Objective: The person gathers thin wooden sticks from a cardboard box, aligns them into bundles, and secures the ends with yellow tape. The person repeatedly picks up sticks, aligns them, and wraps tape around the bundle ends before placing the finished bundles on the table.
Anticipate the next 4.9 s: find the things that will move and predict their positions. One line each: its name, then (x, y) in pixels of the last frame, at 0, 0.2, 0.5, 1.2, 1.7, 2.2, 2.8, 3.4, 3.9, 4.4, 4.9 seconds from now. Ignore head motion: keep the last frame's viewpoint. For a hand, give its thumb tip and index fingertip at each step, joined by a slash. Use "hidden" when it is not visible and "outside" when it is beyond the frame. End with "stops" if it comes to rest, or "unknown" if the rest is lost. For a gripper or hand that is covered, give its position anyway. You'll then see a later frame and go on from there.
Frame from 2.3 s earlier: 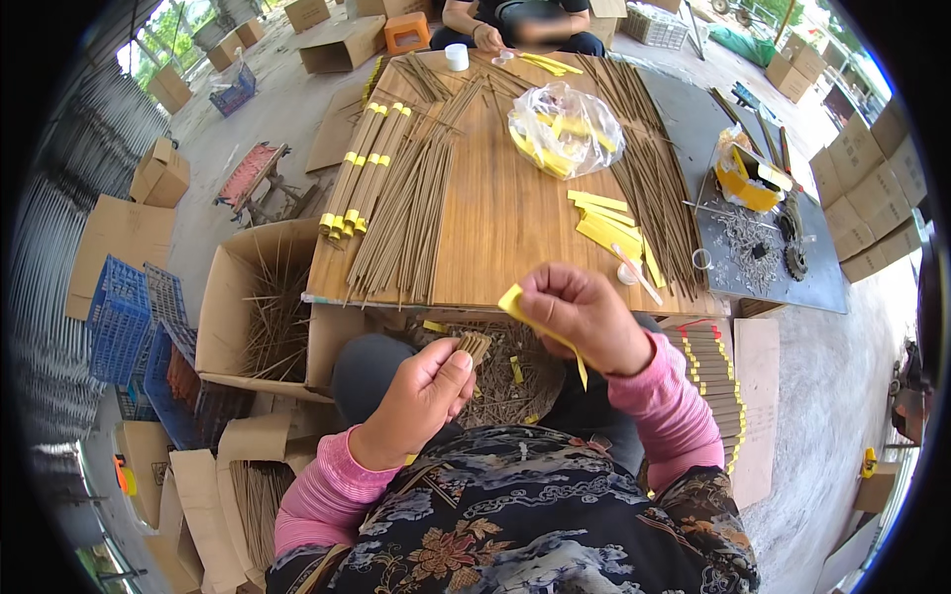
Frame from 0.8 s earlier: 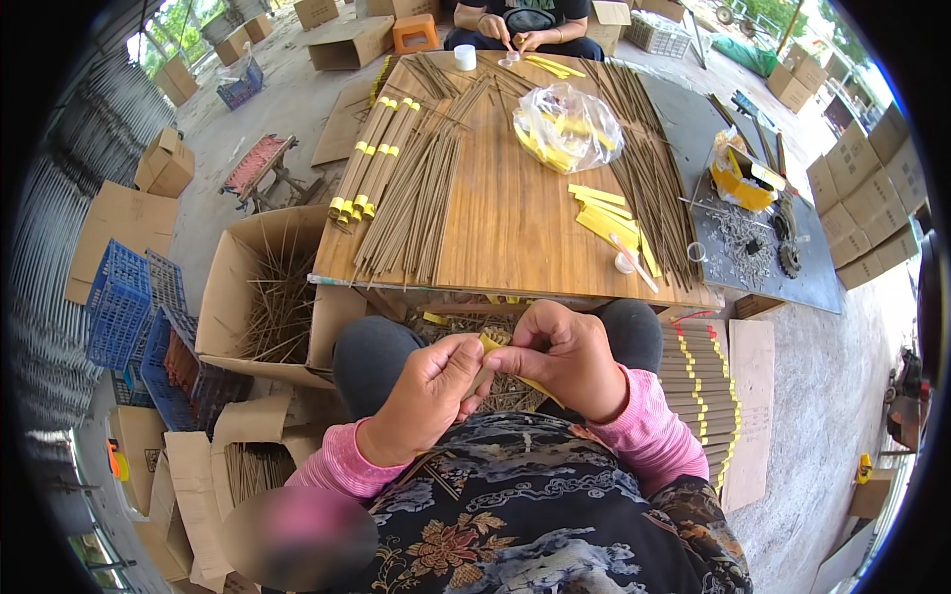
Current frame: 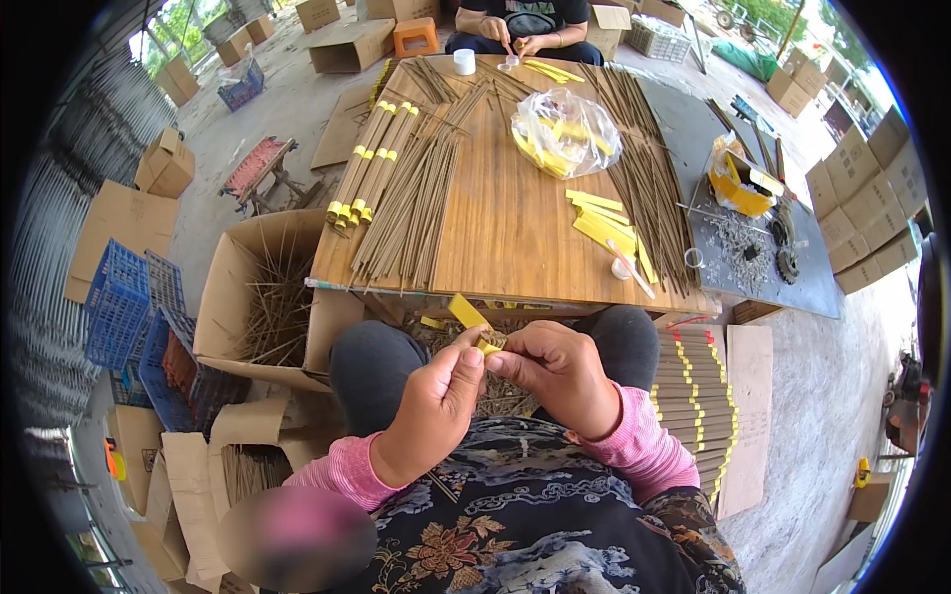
stick bundle with yellow bands: (487, 350) (497, 361) (511, 386) (508, 379) (512, 378) (506, 370) (513, 369) (524, 383) (524, 382) (517, 376) (516, 368)
yellow paper strip: (475, 322) (476, 332) (488, 354) (517, 357) (518, 374) (518, 346) (522, 348) (505, 348) (515, 352) (516, 371) (527, 353)
left hand: (476, 356)/(491, 337) (490, 372)/(494, 330) (509, 387)/(490, 312) (497, 374)/(469, 312) (501, 374)/(486, 319) (497, 368)/(469, 310) (506, 376)/(462, 308) (517, 388)/(480, 316) (512, 389)/(487, 318) (507, 382)/(483, 316) (509, 374)/(476, 310)
right hand: (494, 369)/(507, 354) (499, 379)/(505, 368) (519, 395)/(516, 388) (512, 396)/(514, 336) (521, 399)/(543, 385) (514, 379)/(551, 337) (518, 384)/(544, 375) (529, 397)/(526, 387) (527, 397)/(531, 365) (520, 395)/(543, 388) (524, 373)/(550, 354)

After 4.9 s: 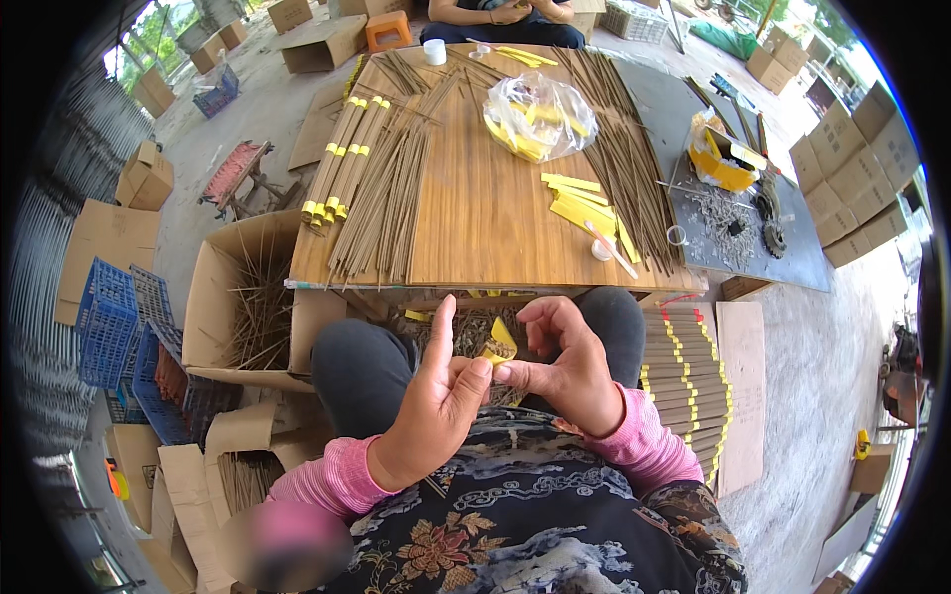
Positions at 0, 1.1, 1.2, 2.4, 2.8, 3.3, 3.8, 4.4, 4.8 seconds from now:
stick bundle with yellow bands: (492, 358) (505, 370) (505, 371) (507, 373) (515, 397) (507, 412) (497, 422) (479, 431) (478, 434)
yellow paper strip: (502, 342) (508, 370) (508, 371) (477, 344) (501, 368) (510, 392) (527, 411) (526, 435) (524, 436)
left hand: (484, 365)/(448, 301) (498, 379)/(465, 306) (499, 379)/(465, 306) (498, 384)/(457, 310) (515, 398)/(479, 316) (525, 405)/(496, 324) (506, 397)/(498, 331) (503, 381)/(511, 338) (508, 384)/(519, 341)
right hand: (499, 363)/(526, 342) (511, 390)/(533, 380) (511, 391)/(534, 381) (509, 390)/(507, 372) (526, 412)/(518, 389) (535, 418)/(516, 399) (543, 410)/(507, 394) (536, 417)/(519, 413) (546, 424)/(534, 413)

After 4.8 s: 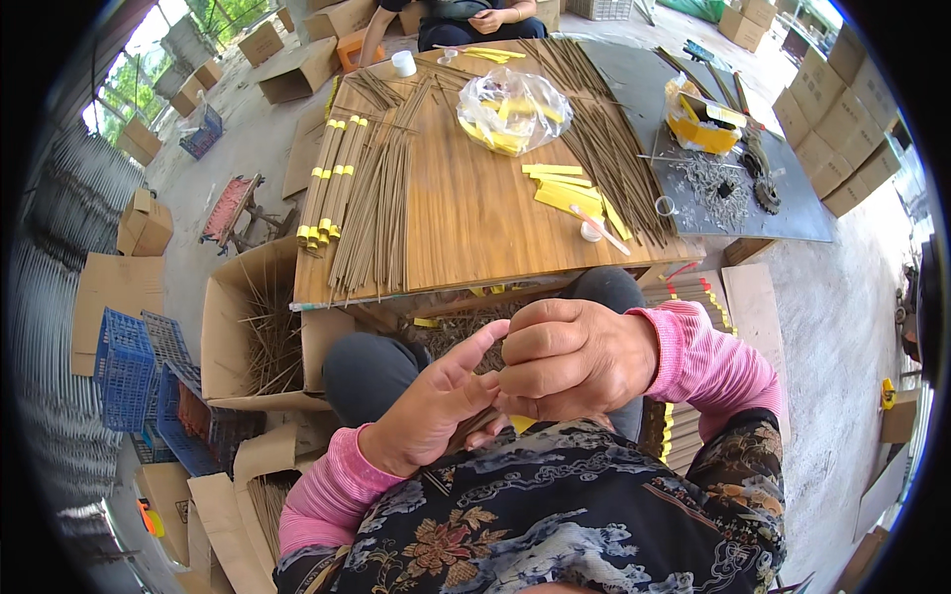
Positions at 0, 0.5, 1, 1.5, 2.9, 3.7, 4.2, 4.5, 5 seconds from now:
stick bundle with yellow bands: (475, 423) (484, 334) (504, 341) (501, 347) (485, 306) (485, 299) (481, 302) (480, 306) (462, 339)
yellow paper strip: (522, 422) (493, 348) (497, 347) (503, 347) (484, 256) (491, 252) (464, 240) (452, 240) (427, 267)
flat glue spatula: (600, 230) (600, 230) (600, 230) (600, 230) (592, 218) (609, 228) (619, 232) (596, 225) (480, 281)
left hand: (497, 371)/(511, 330) (480, 350)/(428, 260) (488, 358)/(495, 312) (475, 330)/(516, 321) (469, 256)/(486, 246) (481, 253)/(491, 238) (446, 239)/(468, 228) (427, 244)/(455, 229) (401, 278)/(434, 254)
right hand: (541, 407)/(525, 397) (503, 401)/(525, 317) (519, 368)/(534, 348) (517, 362)/(526, 298) (606, 237)/(612, 240) (623, 235)/(625, 242) (637, 243)/(635, 248) (618, 246)/(608, 245) (526, 299)/(508, 286)

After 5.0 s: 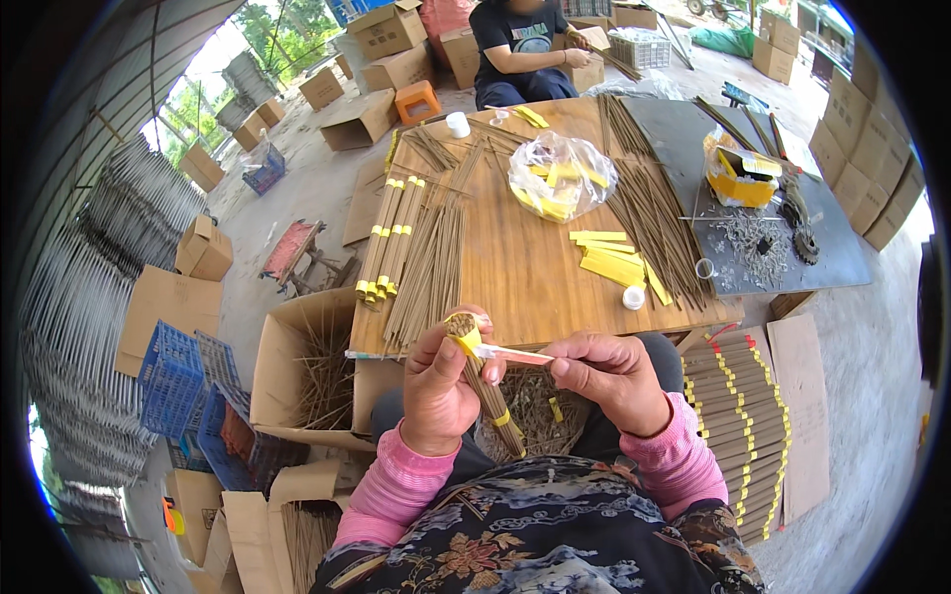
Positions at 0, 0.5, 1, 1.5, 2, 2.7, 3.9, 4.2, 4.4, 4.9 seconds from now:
stick bundle with yellow bands: (495, 404) (483, 419) (479, 418) (484, 418) (487, 408) (528, 381) (506, 433) (507, 427) (505, 426) (493, 438)
yellow paper strip: (468, 340) (450, 355) (440, 356) (442, 357) (438, 340) (525, 338) (511, 399) (506, 389) (505, 392) (491, 395)
flat glue spatula: (514, 355) (486, 371) (480, 381) (481, 381) (571, 314) (631, 290) (642, 298) stops
left hand: (446, 348)/(475, 329) (432, 359)/(462, 334) (418, 357)/(453, 333) (420, 357)/(459, 336) (414, 349)/(457, 331) (516, 339)/(529, 325) (500, 407)/(532, 390) (495, 394)/(530, 379) (501, 398)/(535, 379) (471, 398)/(527, 369)
right hand: (556, 370)/(542, 358) (520, 395)/(512, 364) (518, 402)/(506, 373) (518, 405)/(506, 376) (596, 351)/(591, 326) (643, 306)/(648, 294) (523, 418)/(522, 378) (525, 410)/(516, 365) (525, 404)/(516, 362) (515, 396)/(499, 359)

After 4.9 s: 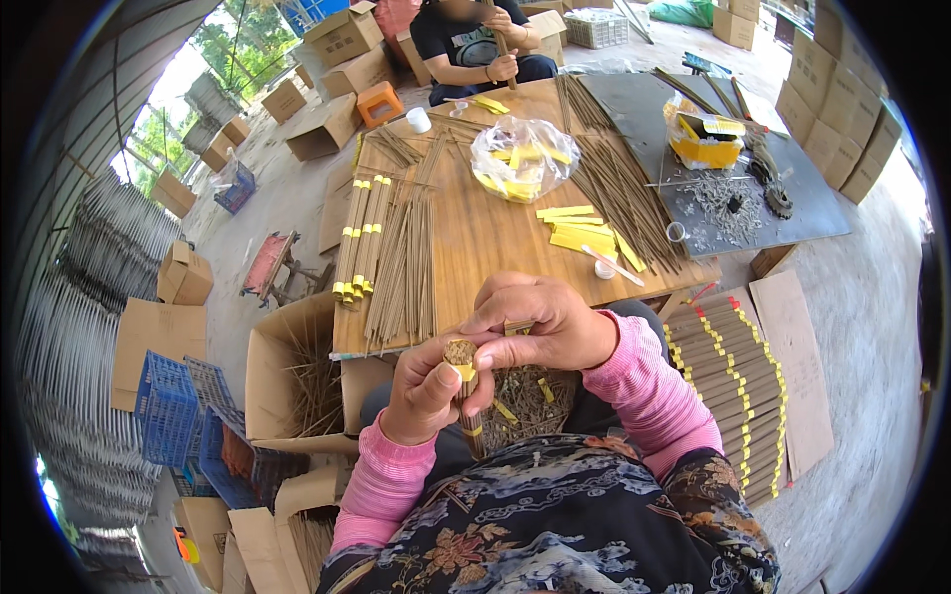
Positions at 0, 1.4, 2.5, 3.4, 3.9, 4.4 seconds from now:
stick bundle with yellow bands: (470, 414) (419, 378) (420, 338) (539, 210) (548, 219) (548, 230)
yellow paper strip: (462, 371) (319, 299) (300, 193) (564, 33) (579, 49) (591, 62)
left hand: (442, 375)/(496, 343) (326, 301)/(341, 323) (382, 344)/(431, 309) (455, 386)/(498, 386) (481, 414)/(513, 424) (484, 416)/(505, 428)
right hand: (487, 370)/(467, 336) (437, 419)/(435, 401) (450, 393)/(438, 401) (529, 307)/(497, 285) (541, 318)/(501, 290) (541, 323)/(504, 300)

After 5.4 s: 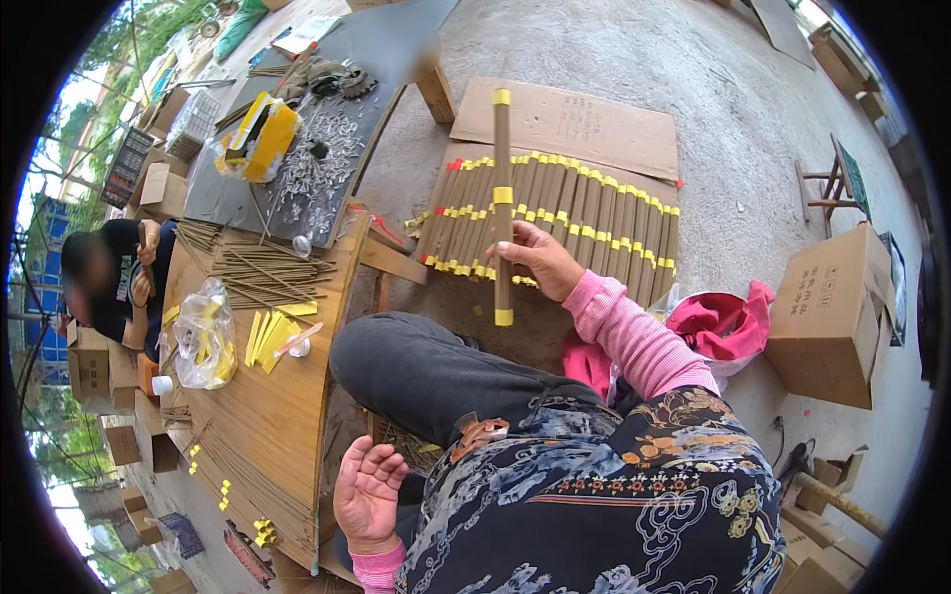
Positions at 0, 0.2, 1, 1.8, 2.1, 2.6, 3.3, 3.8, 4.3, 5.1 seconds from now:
stick bundle with yellow bands: (502, 198) (613, 234) (610, 244) hidden hidden hidden hidden hidden hidden hidden
yellow paper strip: (501, 97) (629, 169) (613, 184) hidden hidden hidden hidden hidden hidden hidden
left hand: (344, 464)/(364, 438) (349, 436)/(367, 415) (312, 450)/(323, 431) outside outside outside outside outside outside outside
right hand: (502, 246)/(494, 234) (596, 258)/(600, 253) (602, 269)/(618, 262) (339, 308)/(373, 317) (293, 398)/(327, 395) (295, 429)/(329, 421) (302, 429)/(336, 423) (302, 426)/(335, 422) (302, 430)/(334, 424) (306, 433)/(338, 431)

